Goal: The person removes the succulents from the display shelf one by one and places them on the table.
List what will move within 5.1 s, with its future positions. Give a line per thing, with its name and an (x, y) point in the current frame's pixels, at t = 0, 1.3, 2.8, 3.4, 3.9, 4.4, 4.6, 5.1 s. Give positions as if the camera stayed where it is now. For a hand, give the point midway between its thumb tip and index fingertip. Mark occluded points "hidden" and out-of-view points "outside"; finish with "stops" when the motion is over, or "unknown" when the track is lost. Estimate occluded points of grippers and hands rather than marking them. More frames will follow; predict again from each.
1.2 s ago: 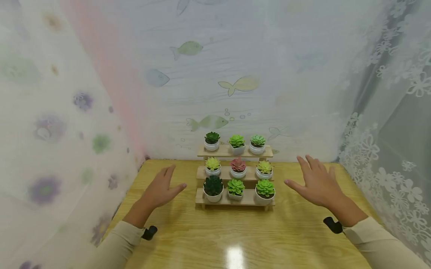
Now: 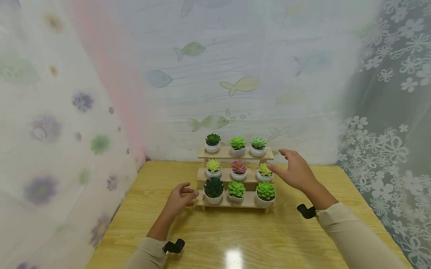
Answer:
pale mint-green succulent in round white pot: (258, 147) (258, 147) (260, 147) (261, 149) (259, 154) (254, 163) (252, 166) (248, 177)
left hand: (192, 187) (196, 196) stops
right hand: (271, 157) (260, 148) (258, 148) (257, 150) (255, 156) (251, 165) (251, 167) (246, 179)

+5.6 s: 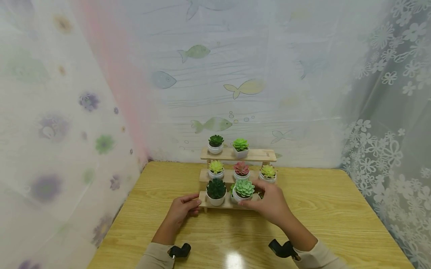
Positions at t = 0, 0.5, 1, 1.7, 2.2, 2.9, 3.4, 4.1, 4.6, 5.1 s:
pale mint-green succulent in round white pot: (243, 191) (235, 202) (227, 211) (219, 217) (212, 220) (206, 223) (203, 221) stops
right hand: (241, 193) (233, 205) (225, 215) (218, 220) (211, 224) (205, 226) (202, 224) (201, 221) (201, 219) (204, 215)

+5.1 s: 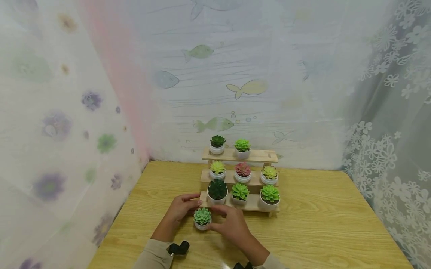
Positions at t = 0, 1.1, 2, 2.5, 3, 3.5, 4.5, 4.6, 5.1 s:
right hand: (205, 216) (213, 195) (218, 177) (222, 169) (230, 160) (240, 150) stops

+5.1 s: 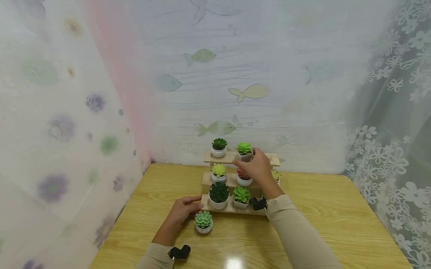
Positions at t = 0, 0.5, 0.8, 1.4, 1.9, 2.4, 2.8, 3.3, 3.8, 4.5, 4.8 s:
bright green succulent in square white pot: (244, 152) (244, 152) (244, 151) (244, 152) (244, 152) (244, 151) (240, 150) (238, 154) (239, 160) (236, 163) (237, 168)
right hand: (242, 154) (242, 155) (242, 155) (243, 155) (243, 156) (243, 155) (238, 156) (238, 158) (239, 164) (237, 168) (239, 173)

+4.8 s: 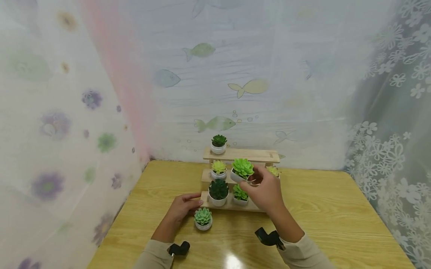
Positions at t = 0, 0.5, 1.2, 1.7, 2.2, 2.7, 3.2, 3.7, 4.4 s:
bright green succulent in square white pot: (242, 170) (244, 180) (237, 196) (230, 211) (227, 218) (225, 218) (223, 218) stops
right hand: (242, 174) (244, 185) (238, 199) (232, 213) (229, 220) (227, 220) (226, 221) stops

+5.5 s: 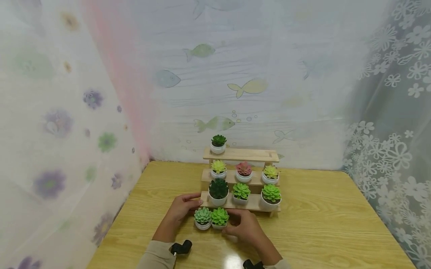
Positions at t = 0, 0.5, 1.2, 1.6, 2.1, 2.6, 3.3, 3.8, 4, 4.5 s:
right hand: (221, 220) (222, 218) (224, 201) (226, 192) (224, 180) (222, 167) (218, 146) stops

